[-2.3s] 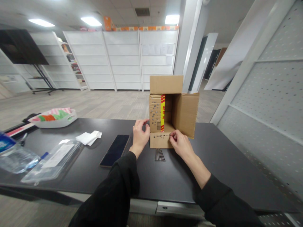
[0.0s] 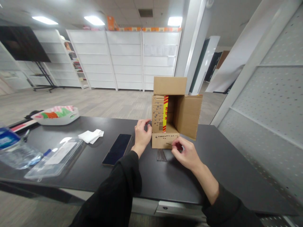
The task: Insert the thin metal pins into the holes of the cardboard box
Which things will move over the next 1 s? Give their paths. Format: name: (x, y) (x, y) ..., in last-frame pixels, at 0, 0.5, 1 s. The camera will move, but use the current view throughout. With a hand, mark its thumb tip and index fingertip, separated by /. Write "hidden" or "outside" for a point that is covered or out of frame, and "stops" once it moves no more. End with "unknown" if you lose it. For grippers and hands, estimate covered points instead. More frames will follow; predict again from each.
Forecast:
thin metal pin: (170, 144) (169, 157) (167, 158)
right hand: (175, 147)/(174, 147) (175, 161)/(173, 163) (173, 164)/(170, 166)

